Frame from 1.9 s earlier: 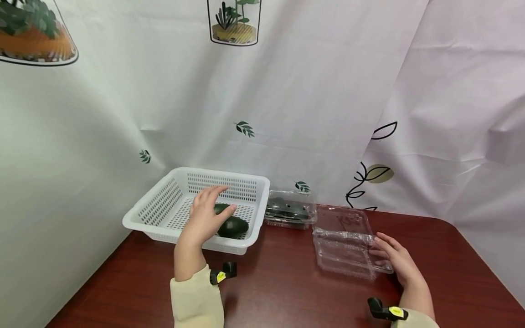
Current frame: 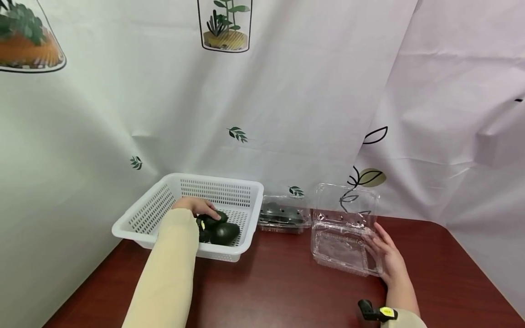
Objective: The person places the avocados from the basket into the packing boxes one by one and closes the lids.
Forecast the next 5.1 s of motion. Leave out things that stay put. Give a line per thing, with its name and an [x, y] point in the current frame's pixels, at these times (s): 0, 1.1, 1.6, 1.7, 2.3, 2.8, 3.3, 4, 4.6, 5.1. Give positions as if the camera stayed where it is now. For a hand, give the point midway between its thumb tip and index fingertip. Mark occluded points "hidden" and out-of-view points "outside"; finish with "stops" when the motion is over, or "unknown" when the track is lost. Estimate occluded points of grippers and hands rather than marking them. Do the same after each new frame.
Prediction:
dark green avocado: [217, 218] [226, 186] [234, 163] [238, 160] [258, 163] [281, 167] [298, 169] [313, 172] [324, 176] [332, 182]
left hand: [212, 218] [222, 186] [229, 163] [233, 160] [254, 163] [277, 167] [294, 170] [310, 172] [320, 176] [328, 182]

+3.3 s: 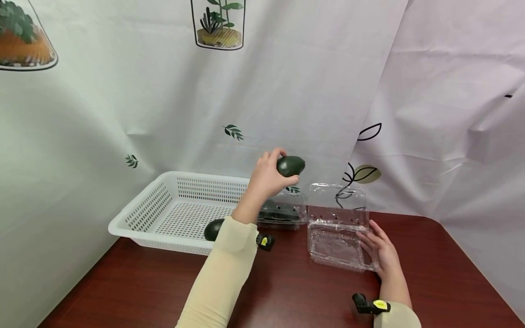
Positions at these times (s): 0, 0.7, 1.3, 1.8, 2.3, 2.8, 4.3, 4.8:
dark green avocado: [290, 166] [305, 168] [315, 172] [323, 178] [328, 188] [330, 193] [330, 239] [330, 239]
left hand: [289, 167] [304, 169] [314, 173] [323, 179] [329, 190] [329, 197] [338, 232] [336, 236]

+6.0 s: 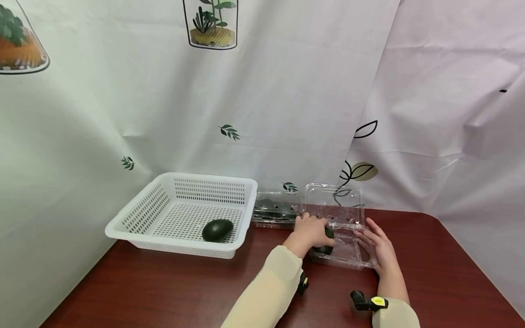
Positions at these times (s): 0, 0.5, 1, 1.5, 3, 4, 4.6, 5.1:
dark green avocado: [217, 231] [217, 231] [217, 231] [217, 231] [224, 229] [224, 219] [232, 195] [239, 189]
left hand: [331, 235] [332, 235] [332, 236] [322, 212] [220, 223] [220, 223] [232, 193] [241, 186]

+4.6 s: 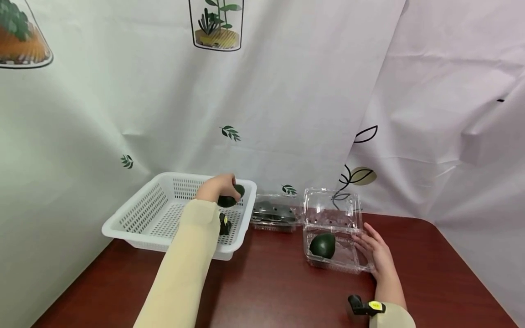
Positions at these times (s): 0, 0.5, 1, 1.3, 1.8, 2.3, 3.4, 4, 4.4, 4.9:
dark green avocado: [231, 196] [239, 190] [247, 189] [248, 191] [257, 189] [272, 190] [298, 193] [315, 197] [328, 203] [339, 215]
left hand: [232, 194] [241, 187] [249, 185] [251, 186] [261, 185] [277, 184] [304, 187] [321, 192] [335, 197] [349, 207]

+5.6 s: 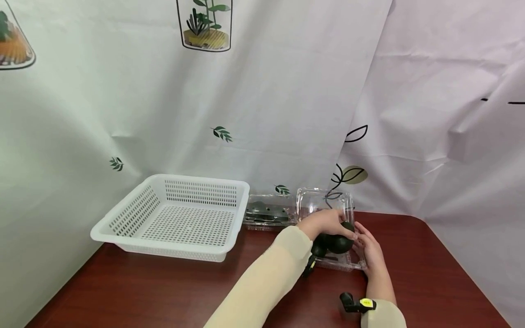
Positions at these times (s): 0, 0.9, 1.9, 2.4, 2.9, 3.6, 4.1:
clear plastic clamshell box: [326, 204] [326, 215] [331, 229] [332, 235] [336, 234] [332, 226] [334, 225]
dark green avocado: [340, 240] [340, 246] [340, 248] [339, 245] [341, 243] [339, 230] [340, 229]
left hand: [349, 232] [346, 245] [312, 213] [319, 223] [323, 236] [323, 230] [323, 228]
right hand: [357, 228] [355, 229] [358, 227] [360, 227] [376, 229] [357, 227] [359, 230]

